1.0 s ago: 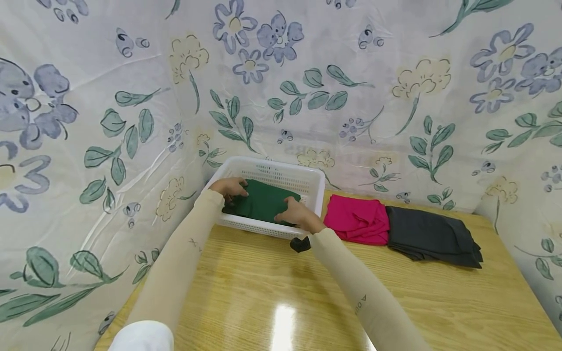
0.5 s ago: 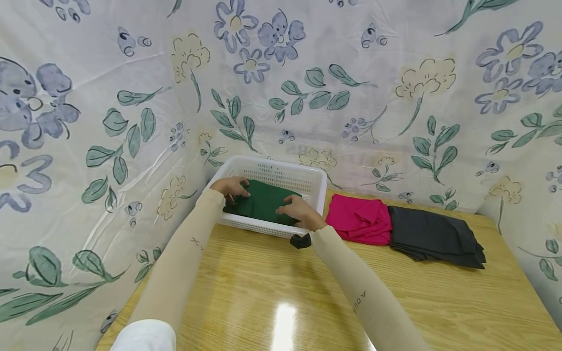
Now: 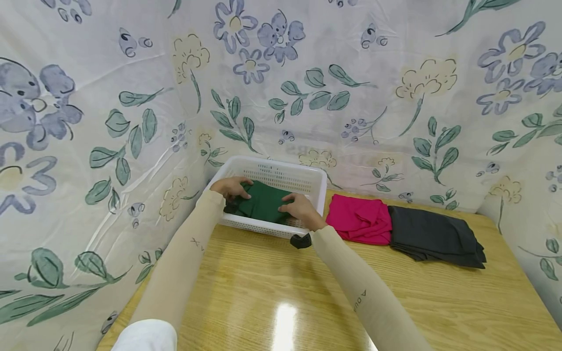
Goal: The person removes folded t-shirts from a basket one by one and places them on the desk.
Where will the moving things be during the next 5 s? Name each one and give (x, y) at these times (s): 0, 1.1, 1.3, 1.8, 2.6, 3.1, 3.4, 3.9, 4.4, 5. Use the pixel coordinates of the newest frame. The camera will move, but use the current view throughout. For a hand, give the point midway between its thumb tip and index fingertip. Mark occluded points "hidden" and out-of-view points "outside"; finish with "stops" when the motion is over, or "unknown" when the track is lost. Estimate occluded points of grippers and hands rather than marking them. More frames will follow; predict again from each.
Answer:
folded dark green t-shirt: (263, 202) (264, 192) (269, 190) (278, 191) (292, 189) (306, 192) (315, 195) (331, 203) (344, 213) (361, 228)
left hand: (238, 190) (239, 179) (241, 178) (248, 178) (261, 179) (272, 182) (281, 185) (297, 192) (309, 202) (325, 216)
right hand: (266, 203) (270, 193) (275, 192) (286, 190) (302, 188) (316, 193) (326, 196) (343, 204) (356, 215) (372, 230)

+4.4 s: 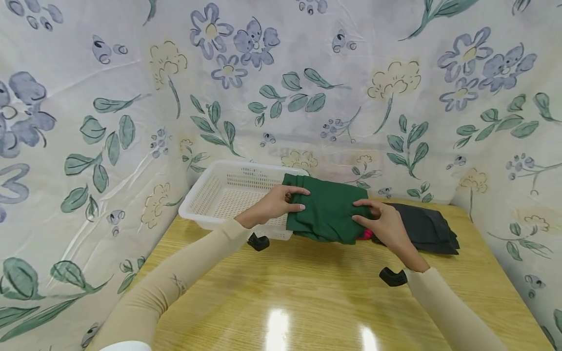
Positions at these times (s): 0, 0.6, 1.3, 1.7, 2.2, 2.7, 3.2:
folded dark green t-shirt: (326, 209) (343, 222) (359, 235) (365, 246) (369, 258) (367, 262) (366, 263)
left hand: (293, 200) (309, 213) (325, 226) (330, 238) (334, 249) (331, 253) (328, 256)
right hand: (338, 210) (353, 224) (368, 237) (374, 247) (377, 257) (375, 260) (375, 265)

